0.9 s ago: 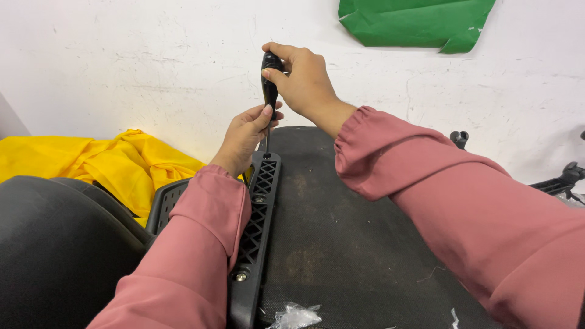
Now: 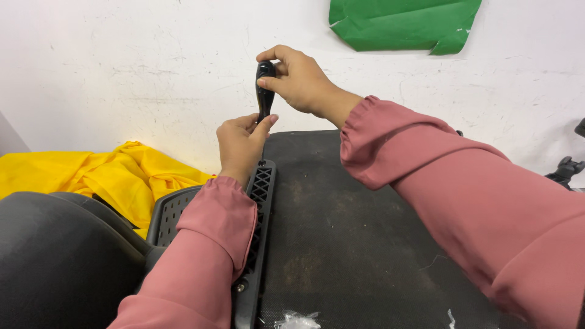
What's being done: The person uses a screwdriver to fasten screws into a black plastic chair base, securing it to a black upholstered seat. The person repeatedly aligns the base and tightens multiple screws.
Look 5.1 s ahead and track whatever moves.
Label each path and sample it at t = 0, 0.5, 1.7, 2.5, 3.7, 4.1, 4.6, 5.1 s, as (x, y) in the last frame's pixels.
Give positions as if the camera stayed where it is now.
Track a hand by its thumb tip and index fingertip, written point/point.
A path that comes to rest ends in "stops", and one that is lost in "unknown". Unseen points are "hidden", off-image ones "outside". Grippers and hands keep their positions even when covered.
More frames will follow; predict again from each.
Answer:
right hand: (262, 82)/(260, 61) (249, 81)/(251, 58) (252, 84)/(249, 59) (260, 85)/(248, 59) (248, 83)/(246, 59) (249, 87)/(238, 53) (246, 89)/(239, 57) (250, 93)/(245, 60)

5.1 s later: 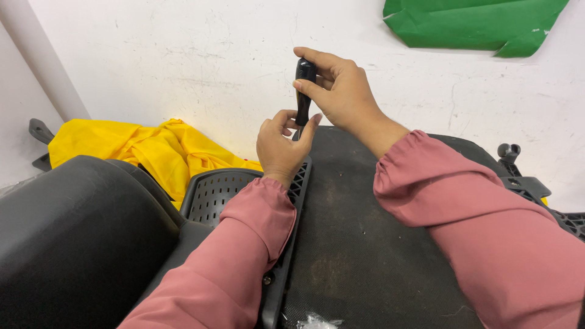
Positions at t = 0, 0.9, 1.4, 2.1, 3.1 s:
left hand: (317, 119)/(301, 121) (310, 117)/(302, 117) (304, 113)/(306, 114) (303, 108)/(307, 111) (307, 110)/(301, 107)
right hand: (298, 86)/(296, 52) (296, 83)/(289, 53) (294, 73)/(285, 43) (301, 67)/(304, 49) (292, 79)/(288, 58)

